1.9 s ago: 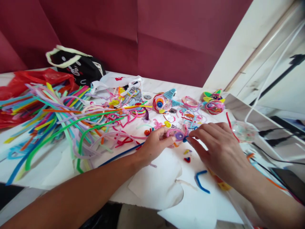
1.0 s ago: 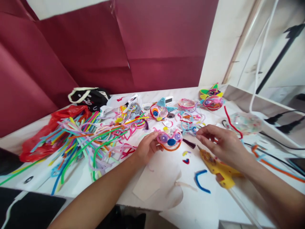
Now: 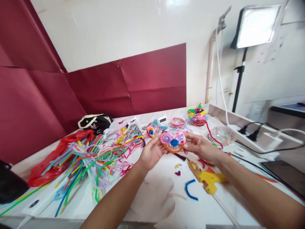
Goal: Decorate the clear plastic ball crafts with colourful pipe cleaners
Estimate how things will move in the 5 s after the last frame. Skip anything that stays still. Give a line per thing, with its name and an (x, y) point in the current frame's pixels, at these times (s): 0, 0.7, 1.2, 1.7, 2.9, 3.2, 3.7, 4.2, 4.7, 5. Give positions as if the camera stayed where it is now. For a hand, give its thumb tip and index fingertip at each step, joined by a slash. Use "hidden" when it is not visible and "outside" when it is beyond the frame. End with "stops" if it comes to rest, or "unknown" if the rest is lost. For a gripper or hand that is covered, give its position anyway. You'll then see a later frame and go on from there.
left hand: (160, 137)/(163, 137) (170, 151)/(169, 141) (169, 149)/(168, 142) (170, 150)/(168, 142) (171, 151)/(168, 144) (170, 151)/(167, 143) (171, 152)/(168, 143) (170, 151)/(168, 142) (168, 149)/(165, 143) (169, 149)/(165, 143)
right hand: (183, 147)/(178, 141) (184, 146)/(181, 142) (181, 146)/(179, 142) (181, 148)/(178, 143) (178, 151)/(177, 145) stops

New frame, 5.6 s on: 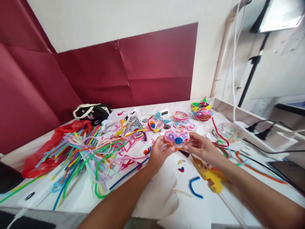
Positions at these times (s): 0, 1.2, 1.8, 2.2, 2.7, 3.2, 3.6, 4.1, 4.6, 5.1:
clear half-ball with pink pipe-cleaner face and blue nose: (177, 138) (186, 133) (192, 134) (192, 134) (192, 135) (191, 135) (191, 135) (189, 138) (184, 147) (183, 147)
clear half-ball wrapped in pink, yellow and orange stripes: (138, 134) (138, 134) (138, 134) (138, 134) (139, 131) (140, 129) (137, 117) (169, 135) (176, 142) (175, 142)
left hand: (176, 147)/(170, 140) (167, 140)/(167, 140) (140, 139)/(140, 130) (130, 132)/(132, 122) (146, 134)/(145, 131) (143, 132)/(141, 125) (142, 121)/(138, 110) (164, 137)/(168, 129) (171, 147)/(179, 137) (171, 147)/(174, 138)
right hand: (183, 148)/(182, 139) (193, 143)/(193, 134) (199, 144)/(197, 134) (201, 148)/(199, 135) (201, 147)/(199, 136) (200, 147)/(199, 136) (198, 145)/(198, 136) (199, 149)/(195, 137) (196, 156)/(189, 141) (194, 154)/(190, 140)

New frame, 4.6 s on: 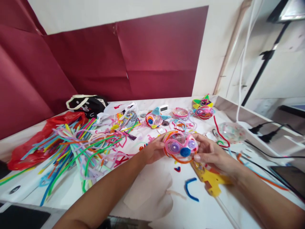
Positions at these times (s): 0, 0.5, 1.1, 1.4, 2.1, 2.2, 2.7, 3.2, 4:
clear half-ball with pink pipe-cleaner face and blue nose: (182, 148) (180, 147) (180, 141) (179, 141) (177, 138) (178, 138) (183, 142) (185, 144) (184, 140)
left hand: (168, 146)/(177, 135) (168, 146)/(172, 137) (177, 159)/(177, 131) (179, 157)/(176, 131) (178, 152)/(172, 130) (178, 151)/(172, 129) (180, 156)/(167, 129) (166, 141)/(170, 131) (169, 137)/(173, 131)
right hand: (195, 159)/(188, 141) (193, 156)/(189, 140) (190, 150)/(191, 137) (188, 149)/(190, 137) (187, 143)/(187, 138) (187, 144)/(186, 137) (180, 157)/(187, 136) (181, 157)/(187, 135) (181, 155)/(187, 134)

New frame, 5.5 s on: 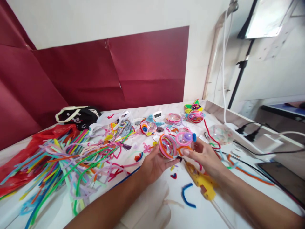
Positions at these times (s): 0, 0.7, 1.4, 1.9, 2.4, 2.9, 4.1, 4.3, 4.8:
clear half-ball with pink pipe-cleaner face and blue nose: (185, 141) (193, 133) (182, 145) (178, 147) (178, 147) (177, 147) (173, 147) stops
left hand: (160, 145)/(167, 140) (158, 143)/(163, 139) (168, 153)/(168, 143) (170, 157)/(168, 141) (171, 156)/(169, 139) (174, 161)/(168, 141) (169, 158)/(165, 140) (168, 157)/(166, 139) (172, 161)/(170, 139)
right hand: (182, 151)/(182, 142) (191, 137)/(192, 133) (180, 152)/(182, 147) (178, 157)/(177, 146) (177, 157)/(177, 148) (175, 158)/(177, 145) (176, 159)/(178, 149) (176, 158)/(178, 147) (176, 157)/(178, 145)

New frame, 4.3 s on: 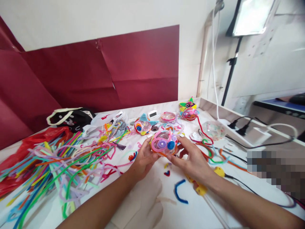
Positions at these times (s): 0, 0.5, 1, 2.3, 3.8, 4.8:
clear half-ball with pink pipe-cleaner face and blue nose: (164, 142) (165, 142) (163, 143) (160, 144) (160, 148) (158, 150)
clear half-ball wrapped in pink, yellow and orange stripes: (157, 140) (158, 144) (158, 142) (156, 148) (158, 140) (158, 140)
left hand: (158, 154)/(158, 137) (162, 158)/(162, 137) (162, 156)/(163, 141) (155, 151)/(161, 140) (162, 162)/(159, 139) (160, 167)/(157, 141)
right hand: (168, 155)/(169, 144) (168, 154)/(170, 142) (167, 155)/(169, 143) (169, 150)/(172, 139) (167, 160)/(168, 141) (168, 162)/(170, 140)

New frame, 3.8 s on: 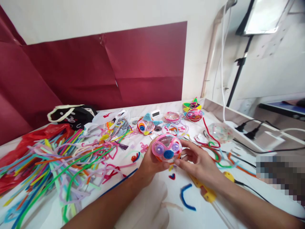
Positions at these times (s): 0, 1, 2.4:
clear half-ball with pink pipe-cleaner face and blue nose: (167, 149) (166, 152) (158, 140)
left hand: (170, 166)/(165, 140) (168, 171)/(164, 142) (160, 151)/(160, 139)
right hand: (174, 163)/(175, 143) (176, 165)/(178, 142) (224, 158)/(218, 154)

